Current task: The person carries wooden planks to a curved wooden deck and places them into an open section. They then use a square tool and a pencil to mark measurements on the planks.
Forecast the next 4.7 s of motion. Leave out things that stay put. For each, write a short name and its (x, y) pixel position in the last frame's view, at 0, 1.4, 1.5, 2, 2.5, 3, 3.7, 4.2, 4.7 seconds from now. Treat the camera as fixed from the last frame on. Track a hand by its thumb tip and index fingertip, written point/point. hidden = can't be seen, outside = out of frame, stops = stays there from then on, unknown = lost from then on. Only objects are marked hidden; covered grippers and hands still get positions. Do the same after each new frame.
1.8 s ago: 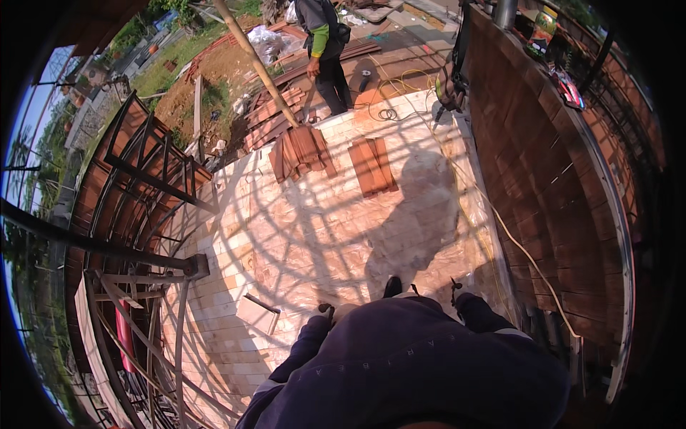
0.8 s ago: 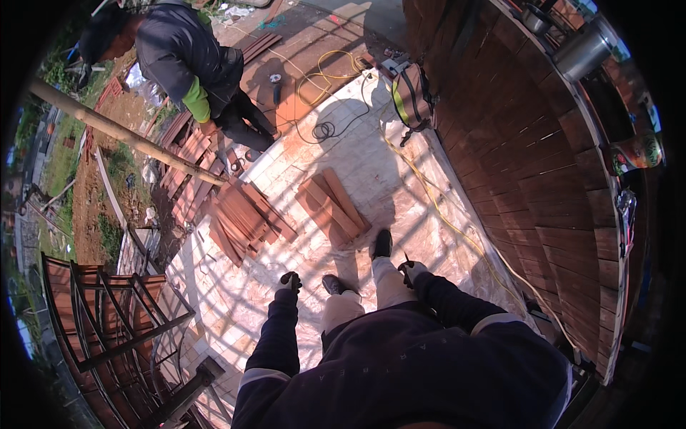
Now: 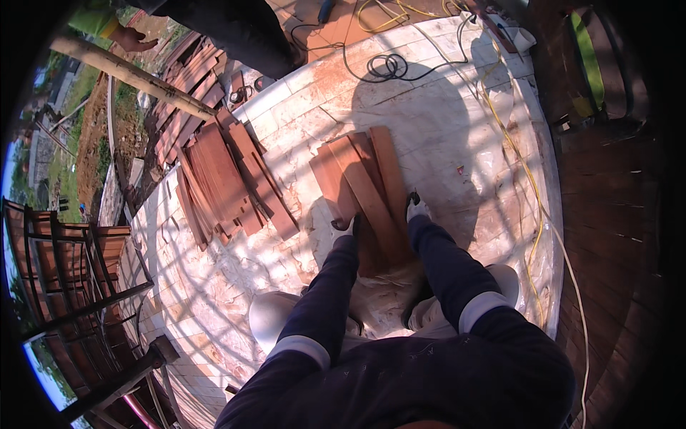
bundle of reddish wooden planks: (370, 198) (375, 206) (373, 207) (374, 215) (370, 204) (176, 376) hidden hidden hidden
left hand: (356, 218)/(332, 221) (365, 198)/(367, 197) (367, 198)/(365, 197) (366, 197)/(363, 198) (355, 192)/(365, 191) (200, 302)/(247, 284) unknown
right hand: (409, 198)/(414, 202) (398, 189)/(390, 195) (396, 189)/(388, 196) (398, 195)/(389, 203) (388, 187)/(376, 193) (301, 345)/(295, 328) unknown

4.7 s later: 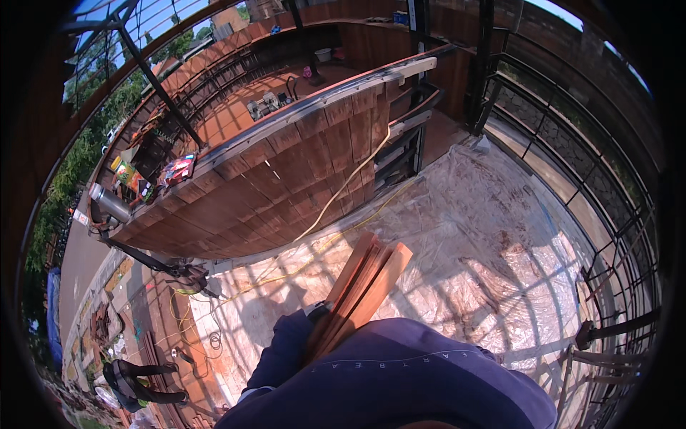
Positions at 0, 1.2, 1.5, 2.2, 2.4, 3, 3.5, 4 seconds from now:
bundle of reddish wooden planks: (355, 298) (481, 139) (478, 119) (442, 87) (431, 78) (400, 60) (373, 55) (356, 46)
left hand: (334, 297)/(341, 301) (472, 129)/(470, 143) (470, 109)/(470, 122) (438, 84)/(439, 94) (429, 75)/(431, 84) (398, 57)/(400, 67) (369, 53)/(372, 60) (352, 44)/(355, 51)
right hand: (454, 338)/(451, 340) (502, 267)/(500, 270) (532, 165)/(530, 167) (490, 140)/(490, 143) (463, 108)/(464, 112) (422, 85)/(420, 88) (421, 85)/(424, 88) (391, 64)/(394, 66)

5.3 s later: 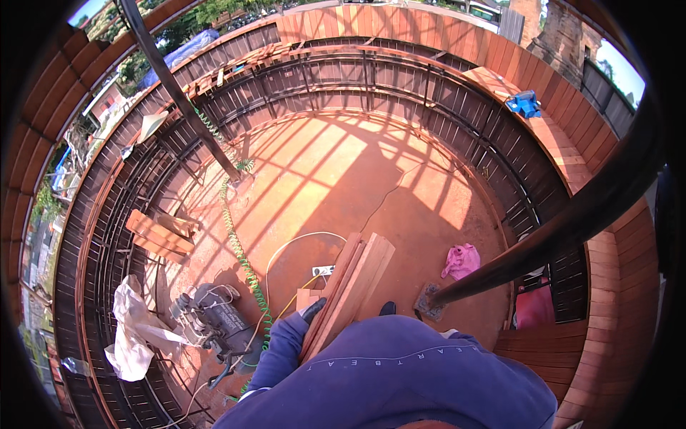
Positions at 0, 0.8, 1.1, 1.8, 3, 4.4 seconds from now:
bundle of reddish wooden planks: (345, 293) (362, 142) (358, 127) (389, 91) (475, 73) (491, 82)
left hand: (321, 302)/(329, 304) (351, 153)/(355, 169) (345, 139)/(348, 155) (368, 103)/(370, 115) (470, 74)/(470, 80) (494, 82)/(482, 86)
right hand: (432, 341)/(435, 337) (443, 235)/(445, 238) (423, 206)/(424, 209) (389, 104)/(388, 111) (488, 79)/(485, 83) (506, 93)/(502, 99)

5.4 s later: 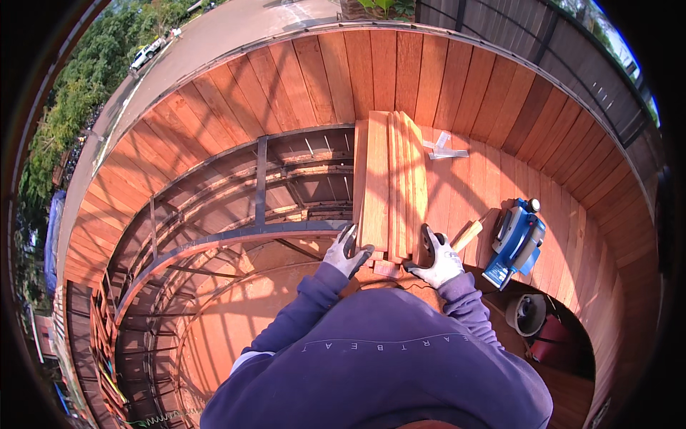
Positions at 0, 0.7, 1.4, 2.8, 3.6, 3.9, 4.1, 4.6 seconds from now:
light orange wooden plank: hidden (429, 185) (426, 155) (338, 185) (330, 225) (327, 226) (333, 191) (334, 185)
left hand: (370, 251)/(353, 227) (390, 220)/(363, 200) (368, 204)/(369, 195) (334, 197)/(333, 196) (282, 212)/(294, 201) (296, 192)/(298, 172) (311, 181)/(310, 175) (341, 189)/(341, 191)
right hand: (408, 265)/(429, 228) (435, 254)/(446, 240) (432, 257)/(428, 250) (344, 267)/(340, 264) (406, 247)/(412, 234) (374, 265)/(371, 265) (356, 254)/(352, 253) (334, 236)/(329, 248)

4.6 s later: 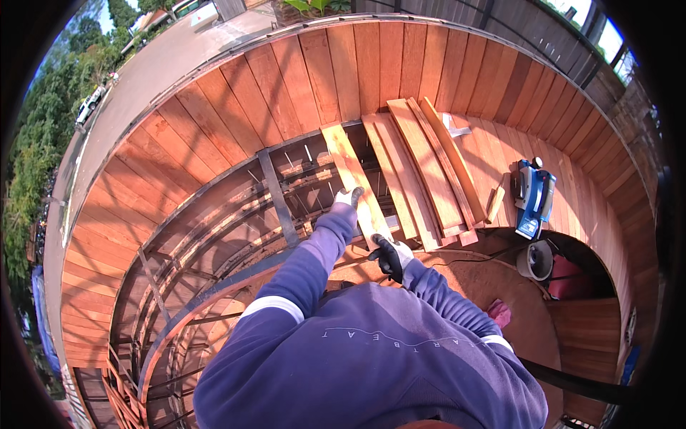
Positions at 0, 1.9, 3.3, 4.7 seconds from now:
left hand: (360, 188)/(358, 190) (350, 210)/(358, 197) (353, 201)/(347, 209) (347, 201)/(329, 196)
right hand: (376, 236)/(371, 250) (373, 247)/(365, 257) (380, 244)/(377, 250) (475, 192)/(481, 180)

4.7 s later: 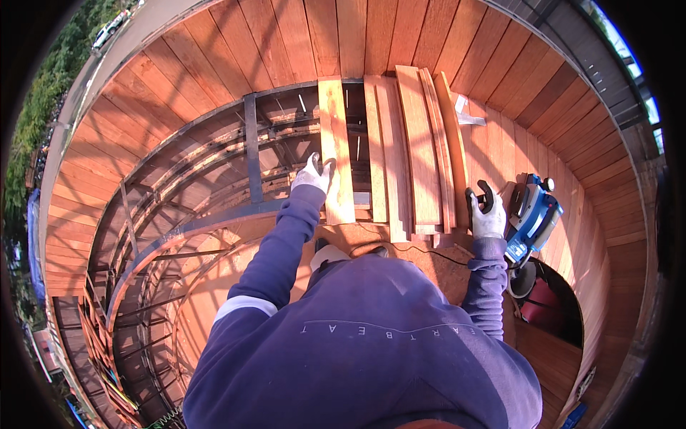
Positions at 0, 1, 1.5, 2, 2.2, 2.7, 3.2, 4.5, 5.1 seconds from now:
right hand: (471, 194)/(483, 184) (460, 195)/(466, 185) (460, 195)/(466, 185) (461, 194)/(467, 185) (461, 194)/(467, 184) (460, 195)/(467, 185) (460, 195)/(466, 185) (459, 192)/(468, 179) (486, 189)/(485, 173)

